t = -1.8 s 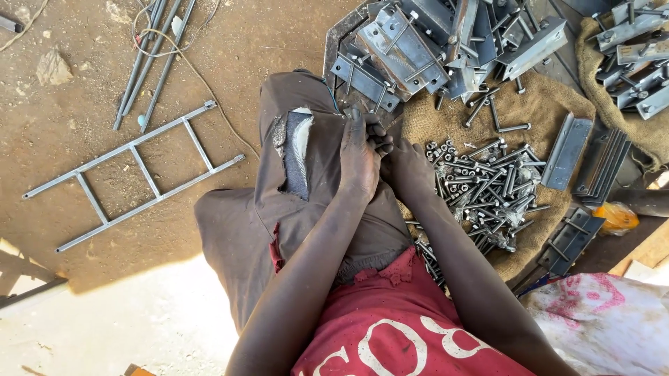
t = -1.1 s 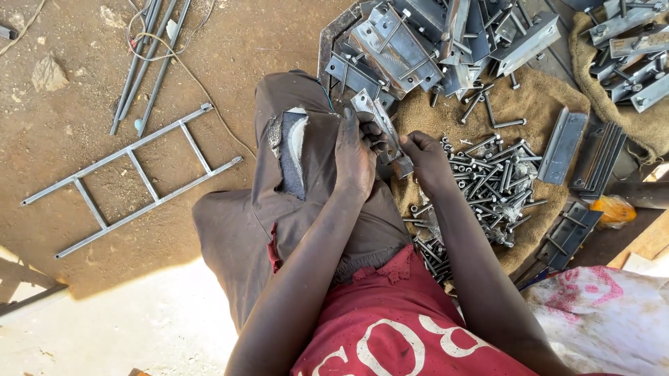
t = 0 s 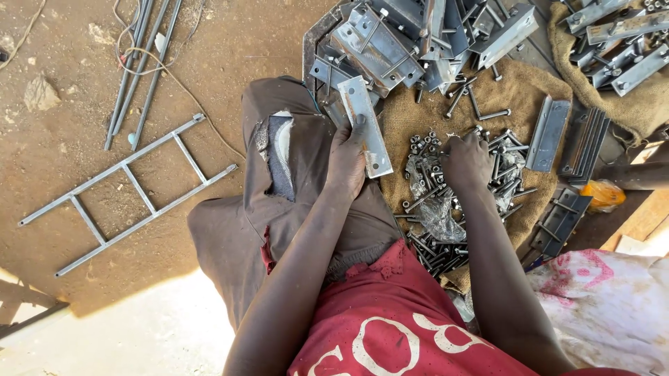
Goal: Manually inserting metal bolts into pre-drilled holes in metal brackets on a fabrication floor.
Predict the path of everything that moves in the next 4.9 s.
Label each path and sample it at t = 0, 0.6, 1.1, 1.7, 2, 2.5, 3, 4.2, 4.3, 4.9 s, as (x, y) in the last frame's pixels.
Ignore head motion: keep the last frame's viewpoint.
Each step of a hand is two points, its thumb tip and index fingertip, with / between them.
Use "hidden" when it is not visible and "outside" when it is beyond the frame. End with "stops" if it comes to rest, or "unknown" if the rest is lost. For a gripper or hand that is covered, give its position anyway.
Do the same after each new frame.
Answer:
rusty steel angle bracket: (365, 126) (373, 128) (368, 133) (367, 134) (365, 133) (369, 134) (364, 132) (367, 135) (369, 134) (413, 35)
long steel bolt: hidden (424, 116) (398, 95) (367, 107) (363, 104) (365, 105) (361, 104) (365, 110) (367, 109) (405, 55)
long steel bolt: hidden hidden hidden hidden hidden hidden (397, 131) (379, 158) (381, 159) (435, 48)
left hand: (365, 116)/(370, 115) (384, 125)/(360, 111) (350, 122)/(363, 121) (350, 107)/(362, 128) (358, 106)/(363, 105) (356, 112)/(363, 112) (350, 109)/(359, 111) (355, 111)/(362, 112) (356, 108)/(353, 113) (350, 117)/(367, 124)
right hand: (443, 157)/(448, 153) (428, 108)/(433, 86) (405, 97)/(417, 79) (400, 112)/(400, 90) (428, 168)/(436, 168) (422, 170)/(428, 161) (400, 134)/(393, 127) (378, 136)/(390, 117) (376, 141)/(382, 124) (443, 35)/(441, 23)

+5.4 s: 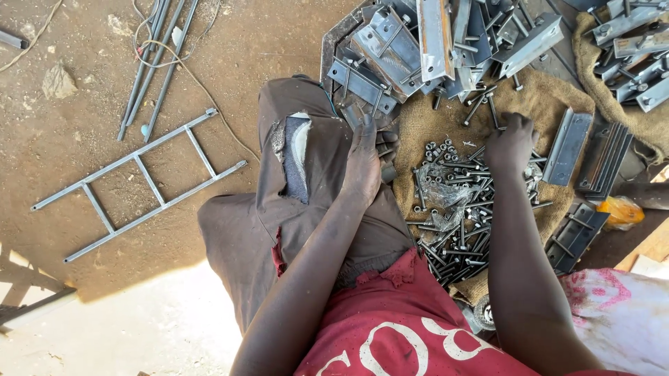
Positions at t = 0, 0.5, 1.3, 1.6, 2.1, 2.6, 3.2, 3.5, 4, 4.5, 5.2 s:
steel angle bracket: hidden hidden hidden hidden (396, 135) (379, 137) (391, 143) (391, 143) (395, 144) (402, 151) (384, 137)
long steel bolt: (504, 128) (494, 125) hidden hidden (431, 143) (425, 137) (402, 114) (407, 120) (402, 127) (388, 124) (369, 120)
long steel bolt: hidden hidden hidden hidden hidden hidden (429, 111) (433, 113) (418, 125) (412, 134) (404, 149)
left hand: (366, 118)/(384, 123) (366, 117)/(385, 122) (354, 117)/(377, 121) (350, 119)/(376, 121) (388, 125)/(366, 111) (376, 128)/(372, 122) (398, 137)/(391, 126) (398, 137)/(395, 130) (399, 141)/(390, 128) (404, 144)/(396, 133) (383, 130)/(381, 140)
right hand: (495, 133)/(503, 119) (481, 130)/(490, 131) (386, 159)/(397, 155) (387, 157)/(388, 158) (415, 148)/(416, 157) (425, 127)/(411, 133) (413, 109)/(422, 104) (430, 99)/(428, 105) (401, 129)/(409, 126) (409, 103)/(406, 100) (404, 145)/(404, 139)

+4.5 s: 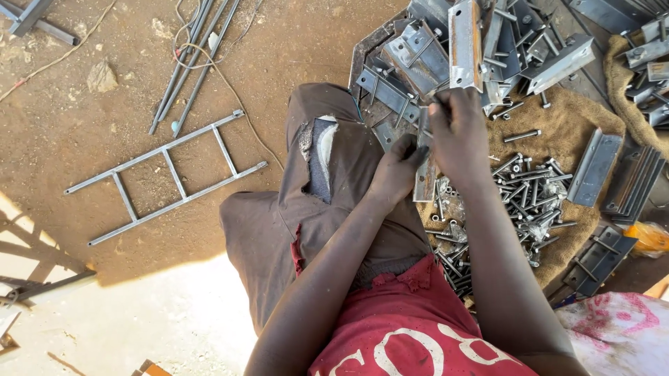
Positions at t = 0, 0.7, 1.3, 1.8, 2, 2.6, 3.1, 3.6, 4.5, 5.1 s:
steel angle bracket: (425, 155) (408, 138) (409, 136) (409, 136) (412, 137) (467, 105) (521, 31) (520, 36) stops
rusty steel angle bracket: (594, 168) (594, 168) (594, 168) (594, 168) (594, 168) (594, 168) (594, 168) (594, 168) (584, 152) (453, 145)
long steel bolt: (414, 127) (395, 121) (394, 122) (399, 124) (403, 123) (462, 91) hidden hidden hidden hidden
long steel bolt: (437, 139) (428, 153) (418, 152) (442, 146) (452, 144) (482, 137) (543, 45) (556, 36) stops
long steel bolt: (522, 136) (522, 136) (522, 136) (522, 136) (522, 136) (522, 136) (522, 136) (517, 141) (599, 166) (473, 161)
left hand: (428, 148)/(419, 138) (408, 133)/(405, 143) (407, 132)/(406, 137) (409, 135)/(412, 139) (413, 136)/(413, 143) (398, 131)/(412, 138) (405, 136)/(414, 140) (408, 136)/(418, 141) (414, 137)/(420, 141) (453, 148)/(436, 141)
right hand: (437, 107)/(434, 105) (429, 148)/(430, 142) (411, 152)/(423, 122) (417, 159)/(428, 129) (418, 162)/(433, 132) (468, 143)/(486, 103) (525, 54)/(558, 28) (524, 145)/(522, 137) (579, 167)/(587, 176) (447, 160)/(453, 168)

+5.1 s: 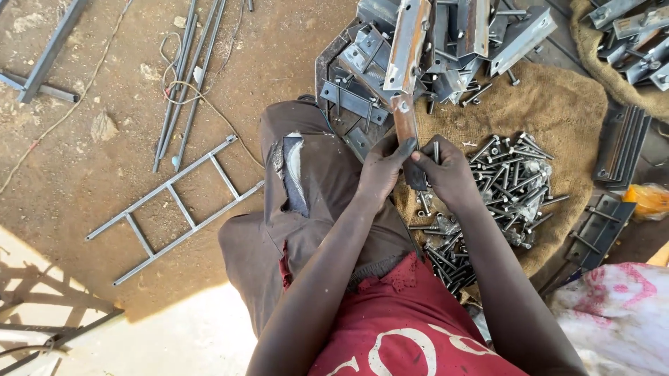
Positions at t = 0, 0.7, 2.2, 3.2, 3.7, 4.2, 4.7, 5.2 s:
rusty steel angle bracket: (409, 141) (388, 154) (394, 150) (387, 150) (383, 146) (398, 146) (538, 9) (496, 9)
long steel bolt: (436, 153) (453, 147) (384, 131) (373, 135) (375, 136) (388, 138) hidden hidden
long steel bolt: hidden hidden hidden (420, 158) (410, 160) (420, 170) (531, 37) hidden
left hand: (418, 142)/(406, 137) (407, 152)/(392, 150) (392, 142)/(394, 143) (386, 140)/(388, 143) (385, 141)/(390, 144) (397, 146)/(402, 147) (395, 146)/(400, 145) (380, 135)/(388, 138)
right hand: (415, 154)/(423, 161) (438, 144)/(441, 147) (474, 155)/(489, 160) (414, 166)/(414, 160) (400, 172)/(406, 159) (403, 181)/(414, 148) (511, 42)/(561, 5) (445, 130)/(443, 128)

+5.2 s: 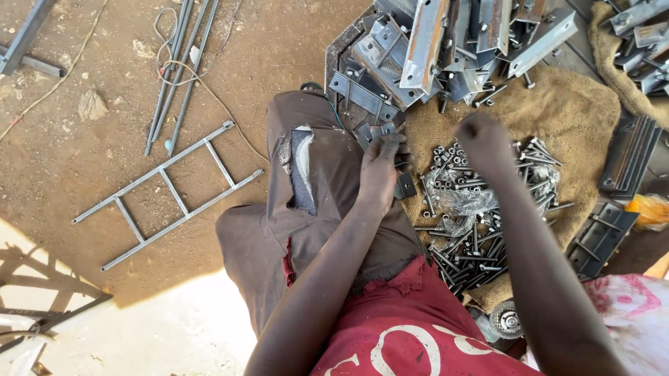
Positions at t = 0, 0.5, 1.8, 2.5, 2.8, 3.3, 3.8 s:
gray steel angle bracket: (400, 178) (416, 147) (389, 160) (270, 182) (241, 218) (212, 208) (206, 217)
long steel bolt: hidden hidden hidden (298, 158) (277, 168) (235, 187) (192, 207)
long steel bolt: hidden hidden hidden (311, 145) (293, 140) (246, 164) (193, 191)
left hand: (395, 136)/(402, 139) (380, 129)/(383, 128) (373, 131)/(400, 135) (247, 164)/(255, 171) (211, 214)/(230, 202) (180, 218)/(198, 208) (182, 223)/(192, 208)
right hand: (462, 134)/(460, 132) (430, 155)/(423, 158) (476, 163)/(484, 166) (302, 158)/(307, 162) (292, 162)/(289, 153) (411, 115)/(422, 130) (197, 210)/(195, 204)

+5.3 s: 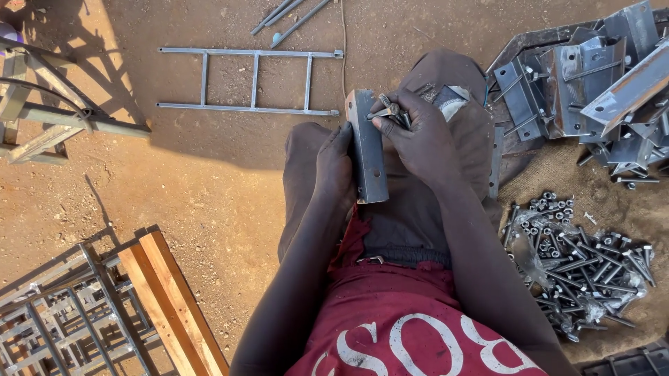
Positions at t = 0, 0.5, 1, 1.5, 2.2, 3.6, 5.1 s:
gray steel angle bracket: (367, 145) (356, 144) (348, 142) (349, 141) (340, 137) outside outside
gray steel angle bracket: (494, 162) (494, 162) (494, 162) (494, 162) (494, 162) (494, 162) (548, 151)
long steel bolt: (380, 114) (352, 113) (342, 112) (353, 114) (337, 107) hidden hidden
long steel bolt: (402, 117) (379, 114) (374, 139) (366, 177) (353, 158) hidden hidden
long steel bolt: (390, 107) (411, 122) (405, 142) (375, 170) (365, 149) outside (590, 166)
left hand: (345, 125)/(350, 134) (336, 124)/(345, 134) (322, 128)/(332, 137) (327, 122)/(332, 136) (314, 122)/(323, 130) (532, 145)/(537, 149) (545, 140)/(531, 137)
right hand: (374, 119)/(373, 107) (384, 122)/(384, 112) (372, 152)/(374, 139) (368, 174)/(372, 159) (385, 157)/(369, 143) outside (577, 170)/(572, 167)

